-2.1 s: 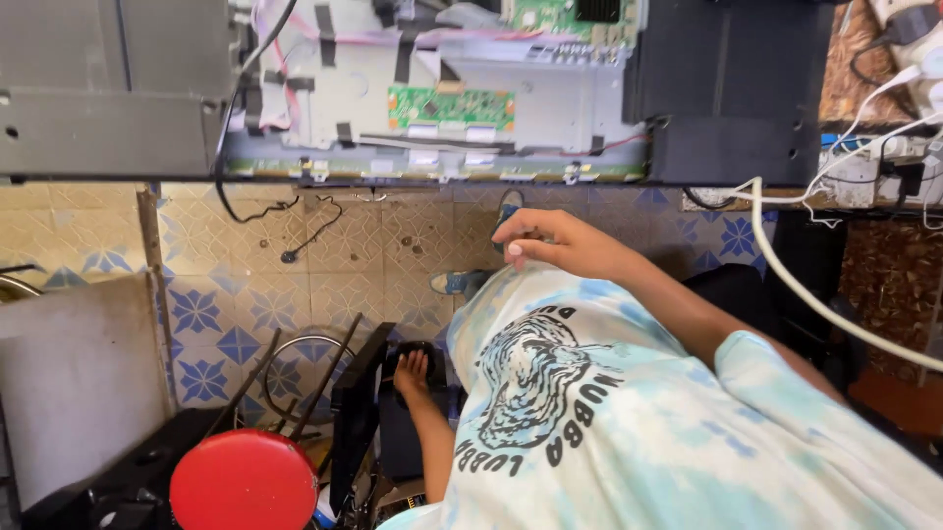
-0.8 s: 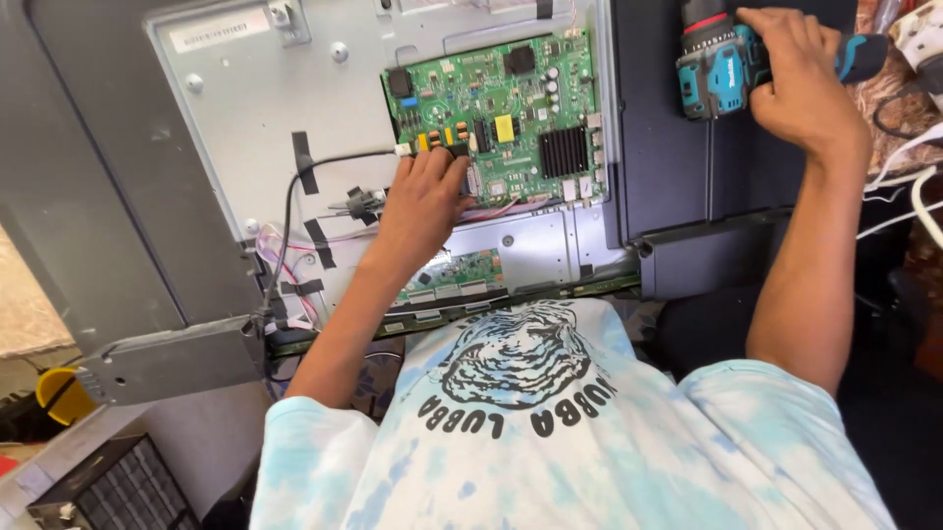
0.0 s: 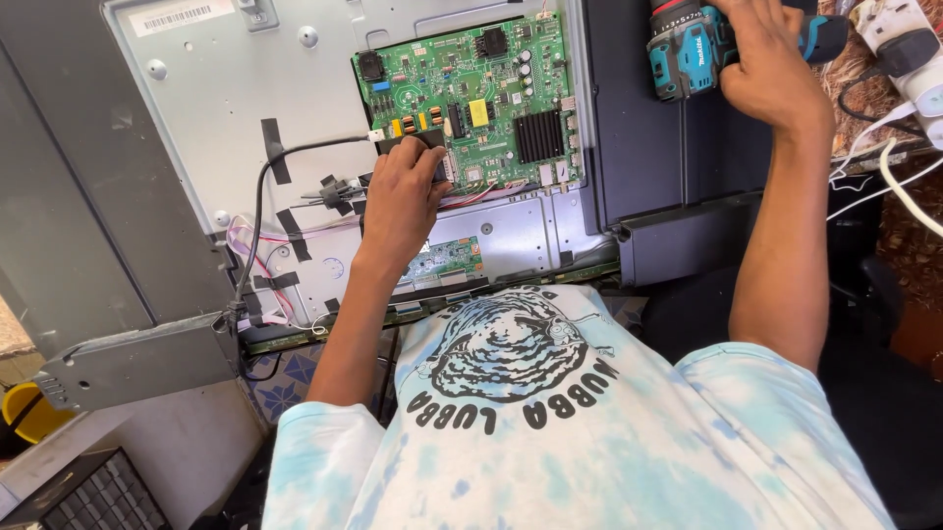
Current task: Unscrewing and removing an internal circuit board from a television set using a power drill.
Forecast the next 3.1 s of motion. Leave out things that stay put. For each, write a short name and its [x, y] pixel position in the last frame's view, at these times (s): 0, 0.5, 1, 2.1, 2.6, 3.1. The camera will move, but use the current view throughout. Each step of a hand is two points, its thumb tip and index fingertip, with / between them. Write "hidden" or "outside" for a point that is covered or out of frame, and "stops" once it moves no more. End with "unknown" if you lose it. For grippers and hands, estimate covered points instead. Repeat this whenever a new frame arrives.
left hand: [443, 185]/[442, 155] [441, 186]/[440, 157] [499, 150]/[495, 117] [528, 100]/[526, 57] [484, 104]/[526, 58] [465, 141]/[516, 97]

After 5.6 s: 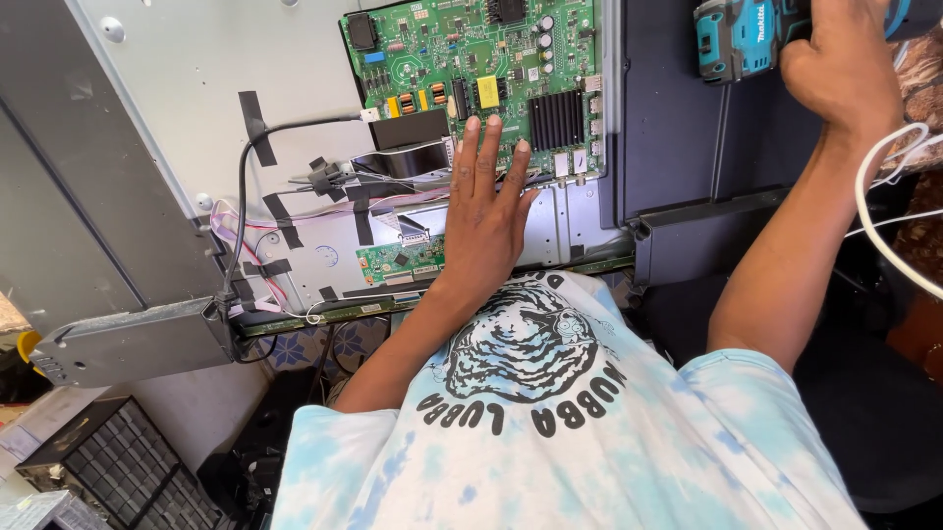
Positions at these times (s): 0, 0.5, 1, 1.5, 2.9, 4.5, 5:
teal and black cordless drill: [748, 32] [748, 32] [748, 32] [770, 2] [602, 70] hidden hidden
left hand: [532, 184]/[529, 141] [583, 107]/[554, 37] [581, 90]/[557, 34] [451, 185]/[464, 165] [354, 234]/[362, 213] [361, 242]/[371, 222] [368, 246]/[377, 226]

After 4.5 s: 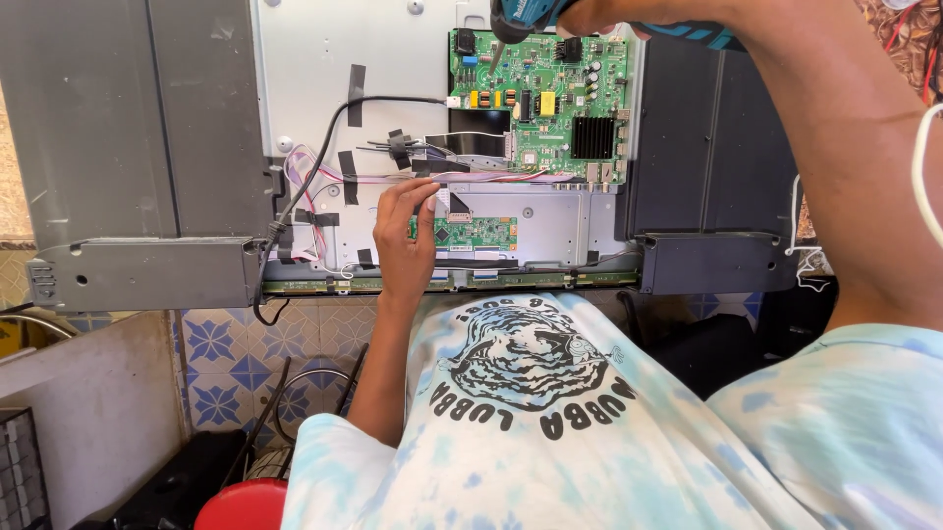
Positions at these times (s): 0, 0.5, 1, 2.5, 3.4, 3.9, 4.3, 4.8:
teal and black cordless drill: hidden hidden hidden [697, 156] [648, 140] [652, 140] [654, 143] [693, 148]
left hand: [427, 199]/[438, 185] [430, 204]/[441, 191] [443, 210]/[455, 197] [431, 196]/[448, 221] [449, 199]/[464, 224] [453, 203]/[467, 227] [461, 209]/[472, 231] [501, 212]/[507, 230]

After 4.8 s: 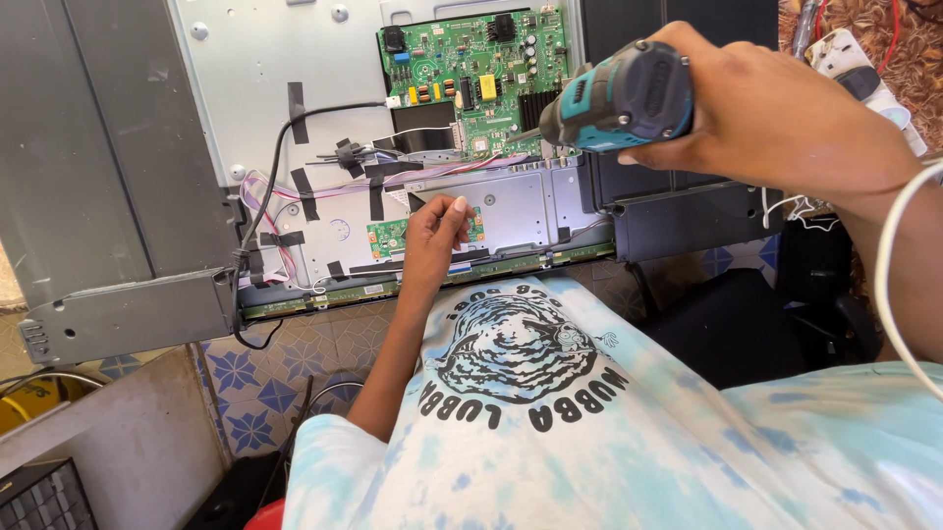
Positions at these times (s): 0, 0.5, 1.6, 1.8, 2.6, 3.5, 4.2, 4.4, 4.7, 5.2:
teal and black cordless drill: [626, 102] [727, 201] [689, 137] [691, 134] [674, 159] [685, 123] [708, 135] [725, 176] [733, 222] [752, 18]
left hand: [461, 200]/[472, 217] [503, 182]/[495, 225] [456, 205]/[477, 223] [457, 203]/[477, 222] [458, 196]/[479, 217] [458, 201]/[479, 221] [460, 204]/[483, 221] [472, 193]/[504, 202] [522, 194]/[515, 240] [448, 208]/[464, 238]
right hand: [633, 165]/[652, 74] [733, 260]/[716, 150] [693, 189]/[719, 105] [692, 189]/[718, 107] [697, 195]/[697, 116] [688, 169]/[723, 96] [707, 196]/[737, 102] [718, 240]/[742, 134] [732, 289]/[727, 172] [718, 52]/outside

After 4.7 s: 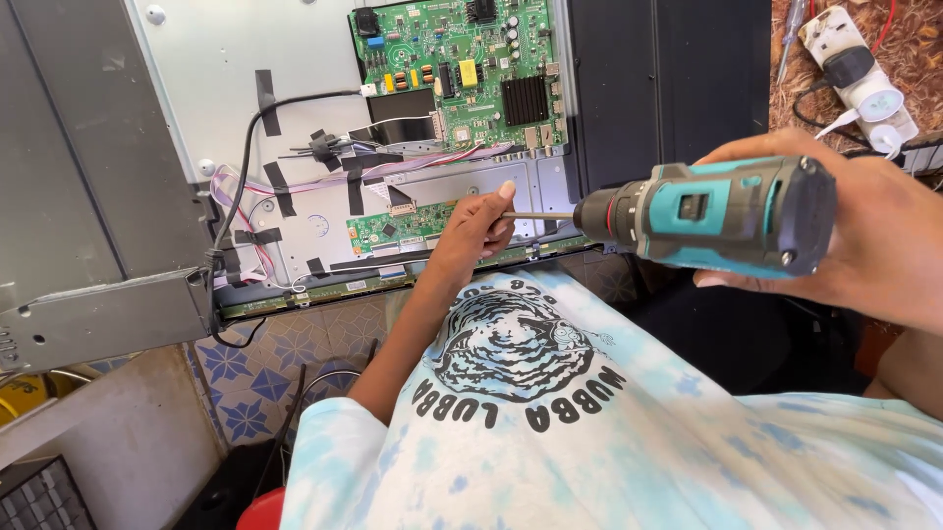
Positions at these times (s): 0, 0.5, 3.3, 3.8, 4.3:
teal and black cordless drill: [722, 215] outside hidden hidden outside
left hand: [506, 186]/[499, 233] [429, 201]/[448, 232] [426, 183]/[449, 211] [423, 179]/[443, 210] [429, 176]/[453, 203]
right hand: [720, 285]/[717, 162] [709, 34]/outside unknown

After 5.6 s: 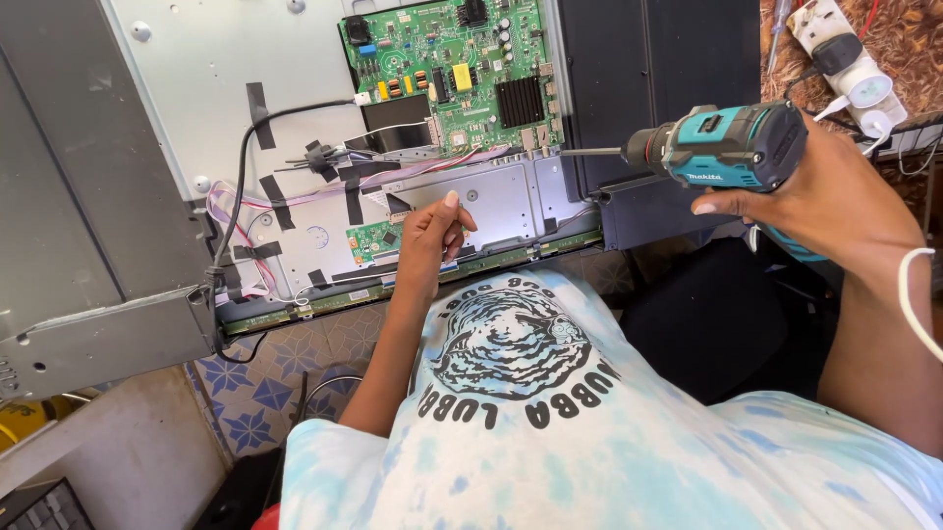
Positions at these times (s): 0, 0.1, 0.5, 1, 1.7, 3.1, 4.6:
teal and black cordless drill: [732, 152] [730, 148] [725, 144] [719, 149] [711, 158] [672, 112] [679, 134]
left hand: [452, 196]/[473, 231] [454, 198]/[475, 233] [454, 201]/[475, 233] [458, 200]/[479, 231] [460, 198]/[480, 229] [469, 202]/[488, 235] [471, 208]/[490, 240]
right hand: [698, 208]/[716, 140] [694, 206]/[710, 138] [689, 199]/[710, 142] [687, 206]/[720, 128] [682, 218]/[723, 138] [663, 176]/[703, 92] [664, 200]/[707, 101]

